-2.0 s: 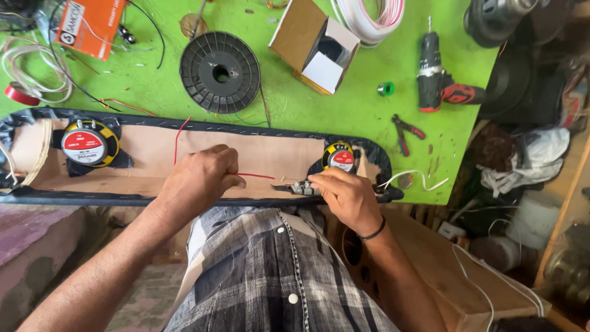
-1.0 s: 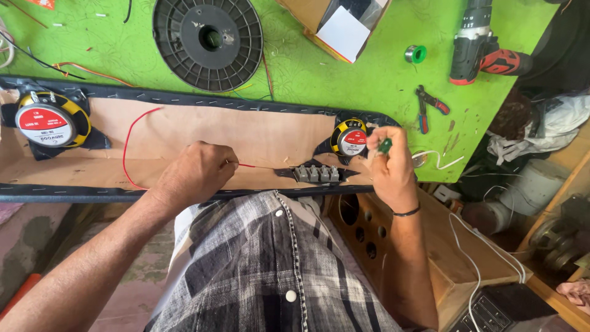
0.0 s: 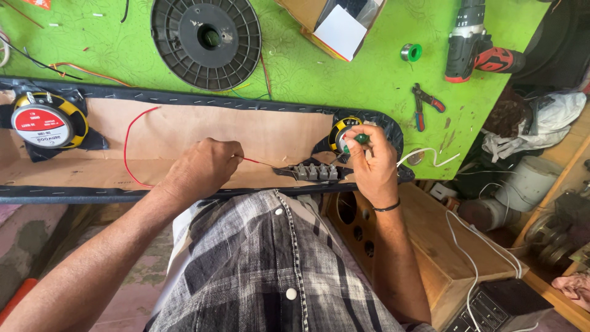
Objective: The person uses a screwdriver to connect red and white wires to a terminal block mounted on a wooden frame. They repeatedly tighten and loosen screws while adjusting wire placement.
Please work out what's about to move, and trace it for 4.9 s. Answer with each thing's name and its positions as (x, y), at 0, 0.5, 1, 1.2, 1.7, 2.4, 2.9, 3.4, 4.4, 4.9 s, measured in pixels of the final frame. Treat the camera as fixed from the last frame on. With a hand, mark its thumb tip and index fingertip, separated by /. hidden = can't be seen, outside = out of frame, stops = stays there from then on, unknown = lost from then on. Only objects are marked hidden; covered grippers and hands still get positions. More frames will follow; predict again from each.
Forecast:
red wire: (147, 185) (148, 185) (148, 184) (149, 184) (151, 184) (157, 182) (159, 183) (160, 182) (166, 180) (168, 179)
green-handled screwdriver: (350, 147) (348, 147) (348, 148) (348, 148) (348, 148) (349, 148) (351, 146) (347, 147) (348, 147) (341, 157)
left hand: (237, 156)/(236, 157) (237, 157)/(237, 157) (237, 162)/(235, 165) (237, 162)/(235, 164) (240, 165)/(235, 167) (247, 169)/(245, 168) (249, 168)/(246, 169) (249, 167)/(246, 166) (259, 166)/(257, 167) (260, 165)/(257, 167)
right hand: (349, 139)/(355, 129) (347, 139)/(352, 130) (348, 140)/(353, 131) (347, 140)/(353, 131) (347, 140)/(353, 131) (349, 139)/(353, 130) (355, 138)/(356, 129) (348, 139)/(351, 132) (350, 139)/(351, 132) (329, 157)/(331, 153)

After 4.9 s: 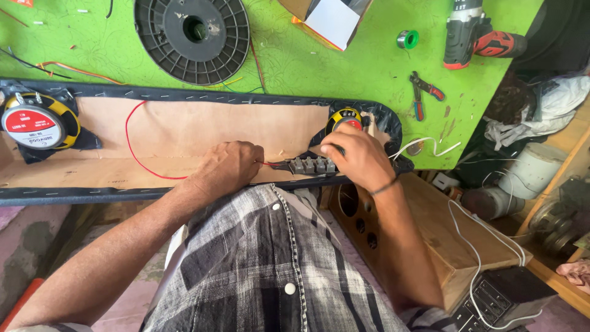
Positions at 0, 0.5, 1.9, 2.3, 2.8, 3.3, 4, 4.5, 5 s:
green-handled screwdriver: (338, 149) hidden hidden hidden hidden (374, 159) (343, 183) stops
left hand: (256, 160)/(254, 162) (259, 164)/(258, 162) (263, 160)/(268, 159) (265, 160)/(267, 160) (266, 162)/(266, 161) (287, 152)/(281, 150) (312, 156)/(318, 158) (300, 149)/(297, 147) (260, 164)/(258, 161)
right hand: (326, 150)/(328, 145) (325, 157)/(317, 157) (327, 156)/(326, 153) (328, 157)/(321, 154) (326, 160)/(323, 158) (382, 156)/(391, 145) (336, 188)/(353, 182) (336, 189)/(345, 186) (334, 188)/(344, 182)

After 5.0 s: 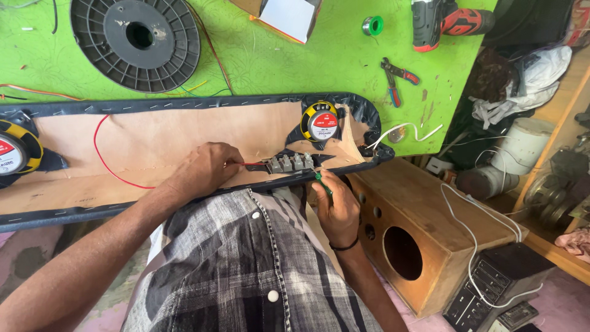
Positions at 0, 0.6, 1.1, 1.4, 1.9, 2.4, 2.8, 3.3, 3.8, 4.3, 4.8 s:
red wire: (146, 187) (150, 187) (149, 186) (149, 186) (149, 187) (151, 187) (150, 187) (149, 183) (151, 178) stops
left hand: (239, 167)/(238, 164) (243, 168)/(241, 166) (243, 170)/(241, 167) (244, 170)/(241, 167) (248, 169)/(243, 169) (247, 164)/(244, 165) (246, 164)/(243, 165) (244, 162)/(241, 164) (246, 164)/(242, 166) (250, 164)/(247, 165) (250, 161)/(249, 165)

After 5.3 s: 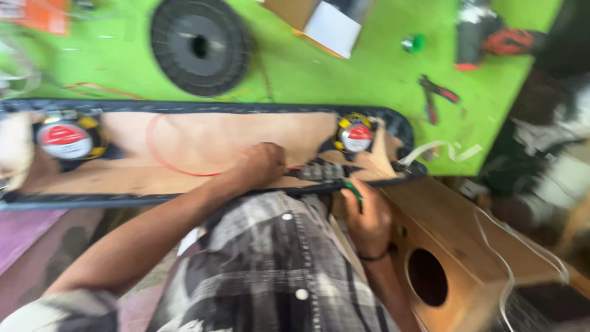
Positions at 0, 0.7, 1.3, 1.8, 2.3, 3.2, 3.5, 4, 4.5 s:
green-handled screwdriver: (349, 186) (404, 175) hidden hidden hidden (314, 131) (312, 129) (303, 126) (304, 128)
left hand: (283, 164)/(276, 162) (284, 162)/(279, 160) (278, 162)/(277, 158) (286, 168)/(287, 166) (285, 168)/(284, 166) (289, 165)/(290, 163) stops
right hand: (345, 191)/(356, 181) (409, 182)/(428, 168) (348, 164)/(346, 157) (335, 166)/(333, 163) (338, 164)/(338, 163) (312, 119)/(311, 101) (308, 115)/(306, 100) (302, 115)/(298, 100) (305, 103)/(295, 96)

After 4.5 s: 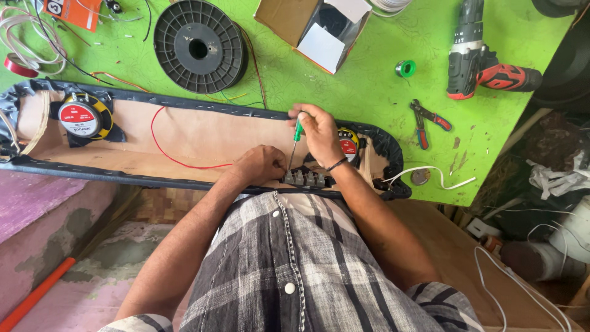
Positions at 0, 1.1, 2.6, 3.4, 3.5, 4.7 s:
green-handled screwdriver: (297, 137) (297, 139) (310, 140) stops
left hand: (281, 173)/(282, 170) (281, 172)/(281, 170) (289, 168)/(295, 166) stops
right hand: (299, 114)/(292, 107) (294, 116)/(299, 111) (312, 118)/(310, 110) (307, 117)/(316, 115) (311, 119)/(313, 113) (309, 113)/(310, 114)

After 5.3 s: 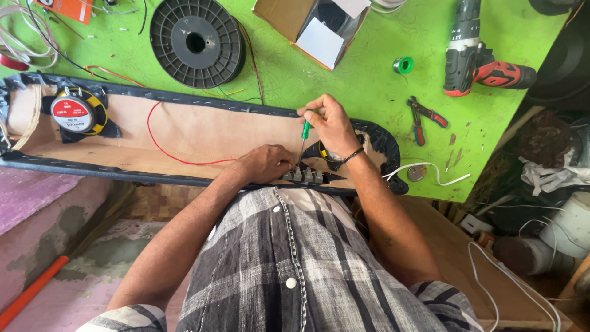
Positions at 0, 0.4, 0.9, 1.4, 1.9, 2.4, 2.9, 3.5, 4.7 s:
green-handled screwdriver: (304, 136) (305, 135) (308, 136) (317, 133) stops
left hand: (289, 167)/(292, 164) (290, 166)/(295, 163) (291, 162)/(296, 159) (309, 159)/(304, 160) (308, 158)/(305, 158) (303, 161)/(301, 161) stops
right hand: (304, 112)/(311, 110) (309, 113)/(311, 109) (302, 116)/(314, 109) (316, 119)/(325, 104) (311, 121)/(322, 106) (323, 99)/(326, 106) (313, 108)/(326, 109) (314, 112)/(324, 109) (318, 112)/(327, 111)

